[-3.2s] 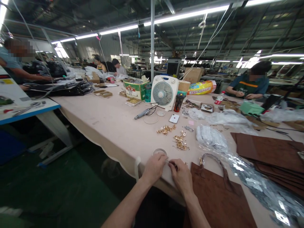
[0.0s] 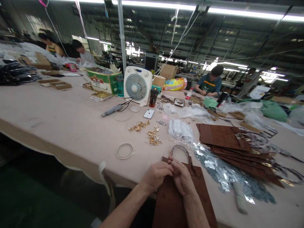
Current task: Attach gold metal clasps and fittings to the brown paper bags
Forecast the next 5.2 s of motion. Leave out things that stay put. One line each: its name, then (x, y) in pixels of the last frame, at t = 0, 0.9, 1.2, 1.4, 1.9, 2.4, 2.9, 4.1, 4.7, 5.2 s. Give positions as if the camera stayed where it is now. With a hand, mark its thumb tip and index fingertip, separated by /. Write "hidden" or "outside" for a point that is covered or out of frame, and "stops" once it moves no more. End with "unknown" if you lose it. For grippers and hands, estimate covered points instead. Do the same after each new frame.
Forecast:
small gold metal clasp: (170, 163) (170, 162) (167, 162) (170, 162) (169, 161) (172, 162) hidden (188, 168) stops
left hand: (170, 171)/(176, 178) (167, 172)/(170, 176) (166, 172)/(170, 177) (166, 170)/(171, 177) (166, 171)/(169, 172) (168, 168)/(170, 165) (166, 161)/(164, 153) (173, 159)/(183, 168) stops
right hand: (173, 162)/(171, 158) (172, 164)/(169, 161) (171, 163)/(166, 162) (173, 163)/(167, 160) (171, 163)/(168, 169) (172, 164)/(168, 162) (198, 167)/(195, 167) (192, 169)/(190, 167) (191, 173)/(188, 164) (190, 174)/(187, 168)

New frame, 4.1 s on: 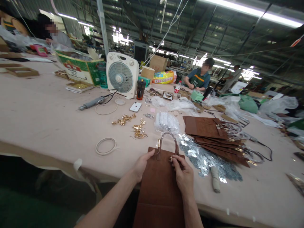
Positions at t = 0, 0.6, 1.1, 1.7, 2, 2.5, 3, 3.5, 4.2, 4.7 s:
brown bag with handle: (161, 188) (161, 189) (162, 188) (162, 188) (160, 190) (160, 190) (160, 190) (160, 190) (160, 189) (167, 184)
left hand: (156, 151)/(165, 159) (155, 152)/(166, 159) (155, 152)/(164, 158) (155, 152)/(164, 159) (157, 159)/(152, 142) (165, 159)/(164, 160) (165, 159)/(165, 159) (150, 158)/(148, 146) (157, 151)/(160, 154) (154, 150)/(157, 153)
right hand: (174, 160)/(172, 158) (172, 164)/(171, 155) (172, 164)/(169, 159) (171, 163)/(169, 159) (168, 163)/(166, 160) (167, 163)/(165, 160) (169, 162)/(165, 160) (168, 163)/(165, 160) (168, 162)/(165, 161) (165, 164)/(164, 161)

